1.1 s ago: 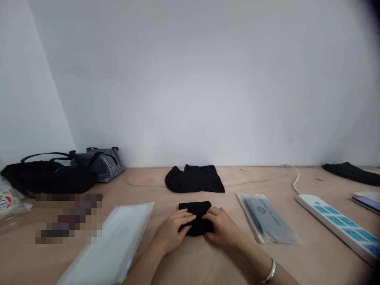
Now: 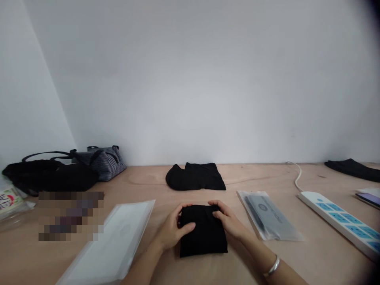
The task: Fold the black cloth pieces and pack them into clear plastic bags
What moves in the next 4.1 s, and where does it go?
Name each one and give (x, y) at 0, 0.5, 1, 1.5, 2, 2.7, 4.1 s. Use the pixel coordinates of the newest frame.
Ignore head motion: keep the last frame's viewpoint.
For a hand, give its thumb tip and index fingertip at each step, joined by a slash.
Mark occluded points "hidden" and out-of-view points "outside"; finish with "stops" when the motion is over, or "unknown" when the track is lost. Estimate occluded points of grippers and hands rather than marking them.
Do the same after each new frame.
black cloth balaclava: (203, 230) (200, 232) (199, 232) (209, 228) (213, 215) (210, 225) (199, 235)
clear plastic bag with logo: (122, 230) (122, 230) (122, 230) (125, 228) (176, 228) (177, 230) (187, 214)
left hand: (193, 222)/(194, 207) (194, 220)/(198, 207) (192, 218)/(194, 205) (141, 220)/(139, 224) (193, 218)/(192, 224) (192, 221)/(193, 227) (201, 239)/(205, 218)
right hand: (217, 214)/(209, 205) (204, 229)/(197, 212) (202, 236)/(199, 215) (215, 263)/(202, 218) (213, 226)/(206, 206) (204, 232)/(197, 220) (203, 237)/(197, 217)

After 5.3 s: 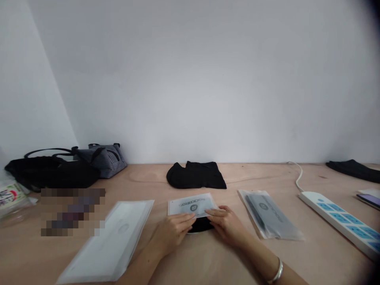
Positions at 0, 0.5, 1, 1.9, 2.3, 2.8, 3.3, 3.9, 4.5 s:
black cloth balaclava: (200, 223) (197, 223) (199, 218) (200, 221) (199, 221) (200, 209) (268, 210) stops
clear plastic bag with logo: (193, 211) (196, 216) (198, 214) (198, 216) (197, 216) (202, 206) (270, 210) stops
left hand: (189, 229)/(199, 220) (186, 239)/(194, 219) unknown
right hand: (213, 222)/(204, 220) (212, 225)/(214, 220) (174, 239)/(177, 239) (210, 250)/(200, 212) (204, 249)/(197, 212) (215, 221)/(196, 208) (253, 208)/(251, 196) (210, 199)/(210, 196) (219, 192)/(213, 192)

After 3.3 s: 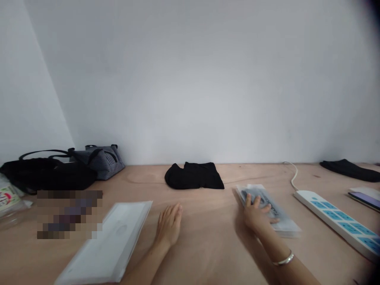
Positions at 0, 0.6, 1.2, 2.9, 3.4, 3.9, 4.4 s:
black cloth balaclava: (195, 177) (195, 177) (193, 179) (196, 235) (193, 217) stops
left hand: (180, 210)/(180, 204) (189, 204)/(186, 195) (180, 191)/(183, 189) (159, 266)/(163, 269) (170, 201)/(171, 199) (194, 221)/(189, 207) (166, 214)/(169, 201)
right hand: (250, 207)/(248, 196) (208, 199)/(208, 196) (217, 192)/(211, 193) (251, 278)/(240, 273) (225, 200)/(216, 198) (203, 224)/(200, 209) (193, 222)/(190, 208)

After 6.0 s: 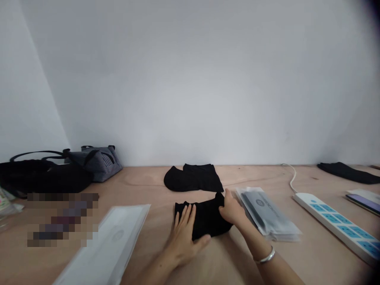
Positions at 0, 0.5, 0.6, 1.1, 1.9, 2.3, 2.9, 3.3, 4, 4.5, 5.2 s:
black cloth balaclava: (204, 219) (196, 218) (194, 218) (198, 225) (195, 222) (197, 231) (197, 230) (208, 222) (212, 218) (206, 219) (205, 229)
clear plastic bag with logo: (115, 234) (115, 234) (115, 234) (115, 234) (115, 234) (115, 234) (115, 234) (118, 234) (178, 234) (180, 233) (174, 229)
left hand: (204, 233)/(195, 207) (165, 207)/(172, 196) (166, 206)/(173, 197) (193, 229)/(198, 222) (192, 251)/(195, 218) (186, 214)/(184, 204) (191, 226)/(191, 210) (151, 218)/(142, 213) (191, 215)/(192, 222) (191, 217)/(194, 222) (194, 214)/(196, 220)
right hand: (223, 208)/(226, 189) (180, 226)/(179, 204) (180, 236)/(177, 210) (204, 250)/(203, 225) (213, 230)/(200, 219) (212, 216)/(206, 210) (198, 240)/(196, 218) (206, 227)/(207, 211) (206, 227)/(202, 210) (202, 226)/(197, 213) (194, 232)/(188, 212)

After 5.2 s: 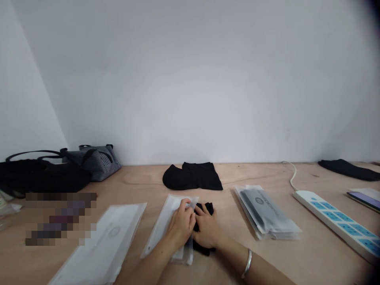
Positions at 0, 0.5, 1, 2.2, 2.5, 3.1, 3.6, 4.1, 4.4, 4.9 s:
black cloth balaclava: (203, 228) (198, 245) (196, 228) (194, 222) (189, 221) (192, 220) (194, 221) (193, 222) (192, 221) (208, 194)
clear plastic bag with logo: (172, 228) (185, 217) (188, 209) (192, 217) (190, 218) (193, 215) (194, 218) (193, 217) (194, 216) (209, 191)
left hand: (192, 213)/(193, 218) (195, 237)/(199, 231) (191, 234)/(200, 221) (178, 229)/(184, 225) (161, 242)/(178, 221) (163, 232)/(160, 242) (175, 242)/(182, 217) (190, 240)/(191, 212) (185, 234)/(187, 212) (174, 214)/(171, 199)
right hand: (192, 230)/(186, 211) (206, 268)/(200, 231) (202, 233)/(198, 221) (212, 227)/(206, 222) (195, 238)/(194, 224) (182, 237)/(184, 239) (217, 245)/(211, 224) (199, 250)/(191, 215) (199, 245)/(191, 216) (220, 209)/(204, 196)

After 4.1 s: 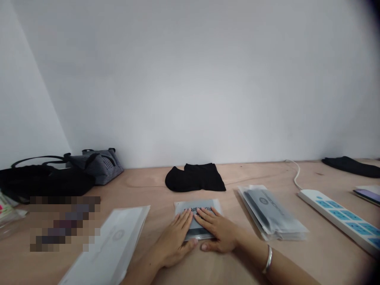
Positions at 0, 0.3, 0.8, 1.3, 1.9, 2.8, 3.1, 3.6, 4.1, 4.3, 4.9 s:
black cloth balaclava: (198, 224) (197, 223) (212, 195) (271, 207) stops
clear plastic bag with logo: (198, 219) (199, 218) (213, 192) (273, 205) stops
black cloth balaclava: (195, 178) (195, 178) (195, 178) (195, 178) (195, 178) (200, 235) (199, 237) (200, 241) (199, 247) (204, 236) (197, 224)
left hand: (195, 242)/(195, 214) (190, 236)/(191, 214) (178, 216)/(175, 201) (187, 225)/(183, 212) (187, 201)/(184, 192) outside (186, 248)/(187, 226) outside/(181, 274) (161, 261)/(160, 269) (162, 229)/(169, 235) (188, 219)/(188, 209)
right hand: (205, 252)/(195, 217) (205, 248)/(195, 218) (224, 210)/(208, 198) (245, 201)/(240, 194) (203, 199)/(204, 192) (215, 222)/(220, 227) (213, 243)/(209, 217) (228, 284)/(224, 260) (260, 280)/(244, 274) (246, 221)/(230, 216) (204, 223)/(202, 211)

